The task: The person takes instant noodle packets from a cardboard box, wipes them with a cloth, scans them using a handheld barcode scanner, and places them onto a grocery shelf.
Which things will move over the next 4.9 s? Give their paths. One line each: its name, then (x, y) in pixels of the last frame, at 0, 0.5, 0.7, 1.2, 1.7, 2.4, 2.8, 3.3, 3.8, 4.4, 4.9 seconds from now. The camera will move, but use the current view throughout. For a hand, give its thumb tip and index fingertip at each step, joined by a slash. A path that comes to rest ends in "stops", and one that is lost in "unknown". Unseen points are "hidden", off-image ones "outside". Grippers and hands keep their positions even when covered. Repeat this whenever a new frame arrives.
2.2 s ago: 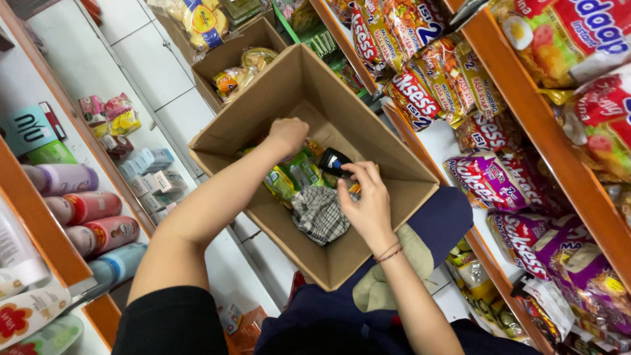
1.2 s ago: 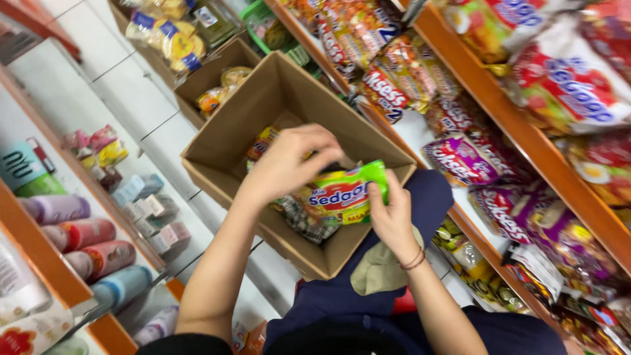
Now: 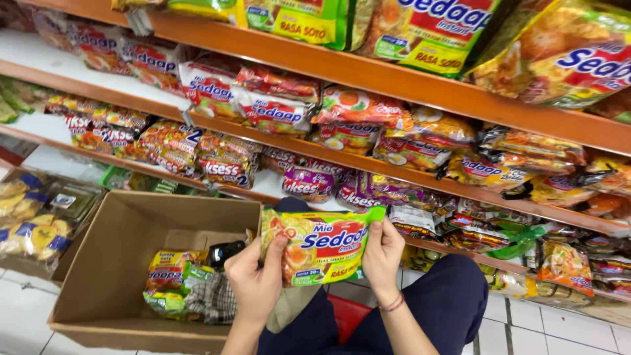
green Mie Sedaap Soto noodle packet: (321, 246) (352, 221) (368, 197) (441, 43) outside outside outside outside outside hidden hidden
left hand: (280, 237)/(280, 232) (327, 220)/(313, 205) (341, 221)/(297, 164) (398, 131)/(383, 74) (422, 23)/outside (429, 5)/outside (425, 59)/(451, 15) (420, 53)/(442, 8) (359, 131)/(370, 92) (191, 255)/(183, 243) (246, 258)/(243, 256)
right hand: (376, 222)/(361, 217) (370, 244)/(392, 199) (391, 221)/(412, 188) (476, 118)/(555, 68) (508, 50)/(524, 34) (408, 89)/(452, 36) (425, 75)/(466, 15) (423, 77)/(463, 19) (390, 118)/(407, 82) (233, 210)/(224, 198) (227, 216)/(217, 214)

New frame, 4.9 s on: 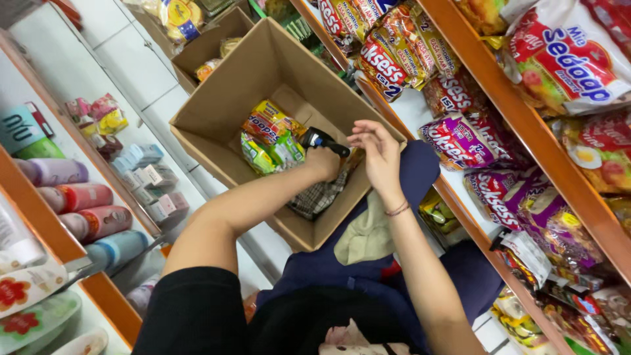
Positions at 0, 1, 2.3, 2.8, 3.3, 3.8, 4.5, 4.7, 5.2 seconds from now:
yellow-orange Mie Sedaap noodle packet: (350, 163) (349, 143) (489, 262) (462, 268) (487, 256) (529, 269) (490, 255) (477, 259) (448, 240)
plain olive cloth: (366, 235) (366, 235) (429, 234) (486, 242) (486, 265) (401, 238) (449, 286) (418, 279) (499, 303)
left hand: (334, 171)/(331, 165) (333, 157)/(338, 149) (425, 272)/(444, 231) (503, 300)/(510, 240) (501, 322)/(536, 285) (401, 243)/(425, 236) (431, 337)/(469, 342) (411, 278)/(425, 258) (463, 303)/(501, 265)
right hand: (364, 134)/(357, 124) (408, 152)/(408, 128) (525, 275)/(516, 250) (479, 281)/(457, 251) (536, 294)/(504, 251) (625, 318)/(592, 263) (525, 260)/(504, 234) (529, 263)/(507, 237) (467, 275)/(456, 243)

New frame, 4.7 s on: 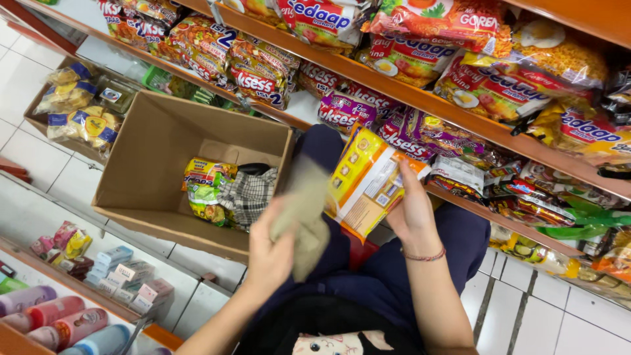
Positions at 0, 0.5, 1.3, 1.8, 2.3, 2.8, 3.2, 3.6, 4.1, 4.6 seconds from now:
yellow-orange Mie Sedaap noodle packet: (371, 183) (334, 181) (349, 188) (360, 151) (294, 155) (291, 161) (298, 149) (259, 137) (275, 142) (297, 158)
plain olive cloth: (306, 219) (347, 195) (311, 183) (265, 191) (238, 144) (242, 153) stops
checkered cloth: (249, 196) (249, 196) (249, 196) (249, 196) (249, 196) (244, 182) (154, 130) (203, 169) (205, 190) (218, 226)
left hand: (301, 222)/(307, 201) (345, 217)/(338, 170) (340, 211)/(318, 169) (244, 195)/(244, 184) (233, 155)/(229, 145) (267, 193)/(274, 182) (218, 177)/(213, 142) (285, 204)/(274, 175) (286, 215)/(282, 192) (245, 229)/(227, 176)
right hand: (404, 162)/(383, 154) (360, 198)/(346, 180) (368, 182)/(342, 172) (408, 142)/(384, 122) (316, 140)/(305, 131) (311, 142)/(305, 133) (318, 135)/(308, 129) (295, 133)/(268, 139) (310, 123)/(279, 119) (327, 153)/(320, 129)

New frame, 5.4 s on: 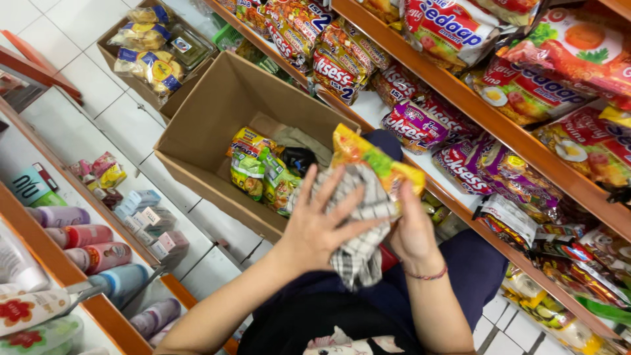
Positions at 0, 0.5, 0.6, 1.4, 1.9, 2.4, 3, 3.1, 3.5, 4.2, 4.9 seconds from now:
yellow-orange Mie Sedaap noodle packet: (378, 173) (368, 170) (371, 169) (370, 145) (317, 155) (390, 141) (385, 150) (382, 150) (376, 151) (372, 154) (355, 153)
checkered cloth: (357, 222) (335, 213) (322, 212) (286, 178) (279, 159) (268, 132) (268, 132) (268, 132) (268, 132) (268, 132) hidden
black handheld barcode scanner: (299, 160) (299, 160) (299, 160) (299, 160) hidden hidden (298, 147) (301, 147) (286, 120) (316, 168) (279, 151)
left hand: (359, 246)/(380, 216) (351, 233)/(375, 222) (337, 238)/(357, 233) (322, 159)/(326, 145) (272, 125)/(317, 107) (308, 132)/(309, 135) (317, 163)/(308, 138) (321, 162)/(300, 140) (292, 155)/(290, 134) (325, 198)/(319, 173) (304, 191)/(305, 152)
right hand: (405, 181)/(377, 166) (407, 163)/(372, 150) (415, 158)/(379, 144) (359, 167)/(384, 124) (360, 162)/(384, 117) (406, 155)/(413, 145) (401, 162)/(406, 153) (400, 162)/(405, 151) (394, 164)/(400, 148) (385, 171)/(392, 152) (364, 189)/(355, 174)

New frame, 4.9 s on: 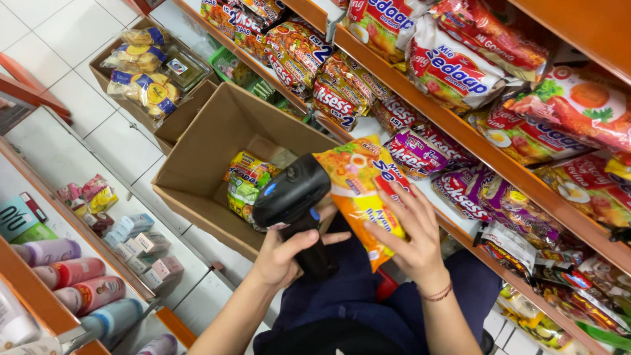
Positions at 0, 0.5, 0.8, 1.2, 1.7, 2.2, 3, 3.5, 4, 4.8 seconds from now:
yellow-orange Mie Sedaap noodle packet: (367, 197) (353, 189) (343, 176) (362, 182) (401, 196) (381, 211) outside outside outside hidden
black handheld barcode scanner: (293, 197) (292, 197) (292, 204) (295, 219) (310, 236) (311, 255) outside outside outside (225, 90)
left hand: (316, 235)/(316, 194) (317, 242)/(319, 197) (324, 247)/(319, 196) (325, 247)/(312, 211) (338, 267)/(321, 212) (343, 291)/(302, 217) outside outside outside (254, 115)/(246, 105)
right hand: (375, 231)/(368, 219) (386, 216)/(394, 202) (379, 234)/(382, 184) (377, 223)/(397, 185) (413, 232)/(449, 193) (403, 235)/(428, 199) outside outside outside (292, 76)/(281, 50)

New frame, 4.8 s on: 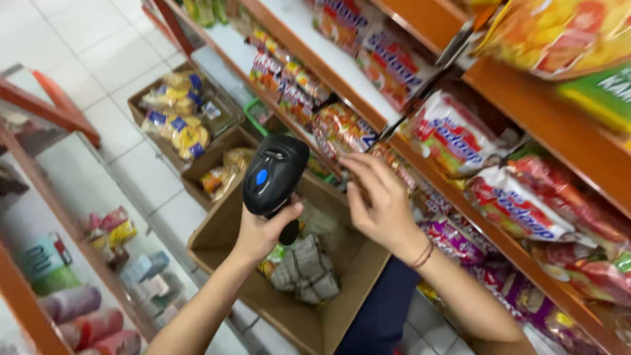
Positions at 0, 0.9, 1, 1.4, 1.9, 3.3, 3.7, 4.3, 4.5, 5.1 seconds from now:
yellow-orange Mie Sedaap noodle packet: hidden (272, 215) (275, 219) (279, 222) (292, 213) outside outside (490, 346) (478, 332) (443, 297)
black handheld barcode scanner: (274, 176) (223, 234) (223, 233) (230, 229) (253, 231) outside outside outside outside (341, 276)
left hand: (301, 207)/(294, 195) (249, 247)/(239, 240) (250, 244)/(238, 237) (256, 242)/(249, 237) (269, 251)/(266, 234) outside outside outside outside (342, 309)/(335, 280)
right hand: (352, 184)/(345, 161) (278, 223)/(287, 214) (279, 231)/(293, 220) (281, 228)/(293, 221) (302, 228)/(308, 214) outside outside outside/(496, 347) outside/(483, 332) (446, 316)/(451, 298)

